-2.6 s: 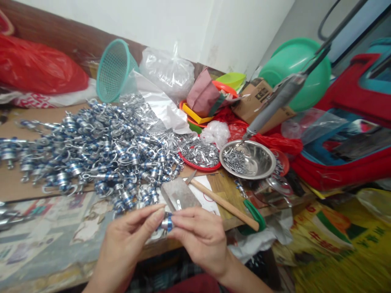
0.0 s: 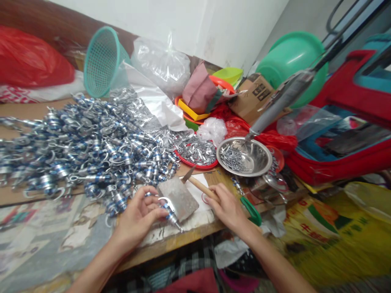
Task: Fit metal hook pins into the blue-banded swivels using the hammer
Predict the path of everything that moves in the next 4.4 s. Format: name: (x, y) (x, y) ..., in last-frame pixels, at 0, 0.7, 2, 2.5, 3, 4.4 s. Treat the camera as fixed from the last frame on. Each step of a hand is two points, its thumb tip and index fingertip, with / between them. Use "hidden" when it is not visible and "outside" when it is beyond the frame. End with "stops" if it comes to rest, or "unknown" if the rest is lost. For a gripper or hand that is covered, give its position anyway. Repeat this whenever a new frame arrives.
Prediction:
wooden-handled hammer: (209, 193) (208, 199) (185, 181) (185, 181) (210, 190) (218, 200)
blue-banded metal swivel with hook: (171, 216) (171, 216) (170, 216) (170, 216) (170, 215) (178, 209)
left hand: (168, 208)/(156, 194) (168, 209)/(155, 195) (168, 209)/(156, 194) (168, 209)/(156, 194) (168, 209)/(156, 193) (173, 208)/(175, 211)
right hand: (210, 198)/(207, 192) (219, 222)/(212, 200) (172, 204)/(171, 203) (185, 192)/(180, 190) (213, 203)/(207, 187) (197, 156)/(193, 155)

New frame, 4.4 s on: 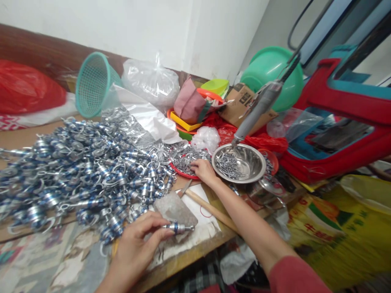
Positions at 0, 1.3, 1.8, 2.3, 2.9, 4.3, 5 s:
wooden-handled hammer: (211, 209) (211, 209) (211, 209) (211, 209) (211, 209) (207, 206) (202, 222)
blue-banded metal swivel with hook: (176, 228) (171, 232) (175, 231) (169, 233) stops
left hand: (171, 227)/(174, 230) (170, 235)/(175, 231) (171, 229)/(172, 233) (168, 224)/(158, 203) (167, 222)/(154, 199) (165, 223)/(155, 200) (165, 223)/(158, 203)
right hand: (193, 167)/(189, 166) (180, 232)/(172, 231) (189, 243)/(176, 239) (187, 186)/(183, 186) (190, 166)/(189, 164) (209, 208)/(207, 207) (208, 228)/(198, 210)

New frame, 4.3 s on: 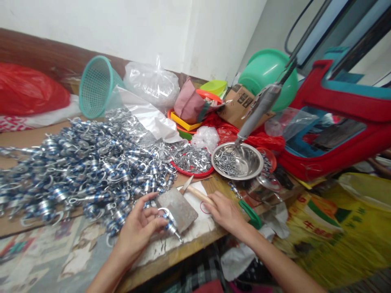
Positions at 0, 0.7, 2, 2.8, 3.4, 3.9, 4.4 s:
wooden-handled hammer: (208, 200) (203, 213) (218, 215) stops
blue-banded metal swivel with hook: (170, 226) (170, 226) (177, 219) (177, 222) (174, 228) stops
left hand: (168, 216)/(158, 195) (168, 215)/(161, 198) (171, 220)/(168, 205) (175, 220)/(176, 224) (171, 224)/(173, 227) (172, 227)/(170, 213) (176, 223)/(169, 205)
right hand: (209, 203)/(208, 202) (209, 220)/(199, 204) (181, 204)/(178, 203) (190, 236)/(177, 230) (189, 242)/(173, 238) (177, 238)/(171, 234) (188, 165)/(188, 162)

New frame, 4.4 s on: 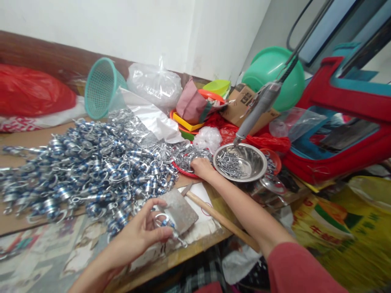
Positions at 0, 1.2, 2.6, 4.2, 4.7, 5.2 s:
wooden-handled hammer: (217, 216) (217, 216) (201, 214) (215, 205) stops
blue-banded metal swivel with hook: (171, 230) (166, 221) (168, 229) hidden hidden hidden
blue-banded metal swivel with hook: hidden hidden hidden hidden (135, 209) (147, 224)
left hand: (174, 226)/(168, 207) (169, 226)/(159, 206) (164, 226)/(152, 207) unknown
right hand: (188, 166)/(189, 163) (170, 231)/(171, 234) (206, 221)/(194, 206) outside/(300, 286) (211, 178)/(204, 174) (187, 159)/(187, 161)

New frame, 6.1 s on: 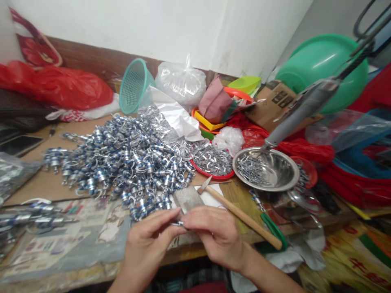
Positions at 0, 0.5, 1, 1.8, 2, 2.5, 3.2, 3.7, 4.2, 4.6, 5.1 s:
wooden-handled hammer: (238, 214) (238, 214) (238, 214) (238, 214) (238, 214) (238, 214) (238, 214) (238, 214) (238, 214) (238, 214) (224, 202)
blue-banded metal swivel with hook: (180, 223) (183, 225) (183, 235) (185, 227) stops
left hand: (180, 225)/(181, 213) (178, 222)/(180, 222) (180, 225)/(183, 232) (186, 219)/(180, 201) (187, 220)/(179, 203) (184, 217)/(176, 201) stops
right hand: (196, 223)/(181, 228) (196, 242)/(181, 237) (192, 242)/(181, 236) (215, 166)/(213, 166) (215, 168)/(211, 166) (201, 190)/(199, 193) (194, 213)/(186, 217) (192, 214)/(188, 219) (187, 215)/(182, 212) (183, 214)/(178, 210) (223, 204)/(221, 195)

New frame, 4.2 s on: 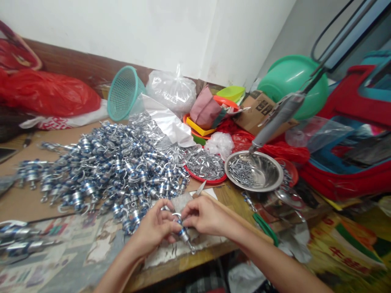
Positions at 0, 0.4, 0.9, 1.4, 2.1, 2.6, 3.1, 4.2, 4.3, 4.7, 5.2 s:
wooden-handled hammer: (233, 215) (233, 215) (220, 207) (225, 224) (221, 210) stops
blue-banded metal swivel with hook: (183, 232) (183, 233) (183, 233) (183, 233) (187, 226) (188, 226) (185, 233) (189, 245) (188, 248) (187, 249) (183, 234)
left hand: (182, 224)/(173, 210) (183, 224)/(174, 209) (183, 226)/(173, 210) (184, 225)/(173, 210) (183, 222)/(183, 226) (181, 226)/(184, 226) (182, 232)/(184, 232) (182, 244)/(187, 246) (183, 243)/(187, 248) (182, 246)/(186, 252) (182, 227)/(173, 207)
right hand: (185, 223)/(179, 221) (181, 222)/(175, 219) (218, 208)/(216, 200) (230, 235)/(214, 216) (207, 181)/(203, 179) (205, 166)/(204, 169) (206, 167)/(206, 169) (195, 253)/(196, 233) (198, 259)/(191, 250) (201, 253)/(185, 257) (206, 194)/(201, 192)

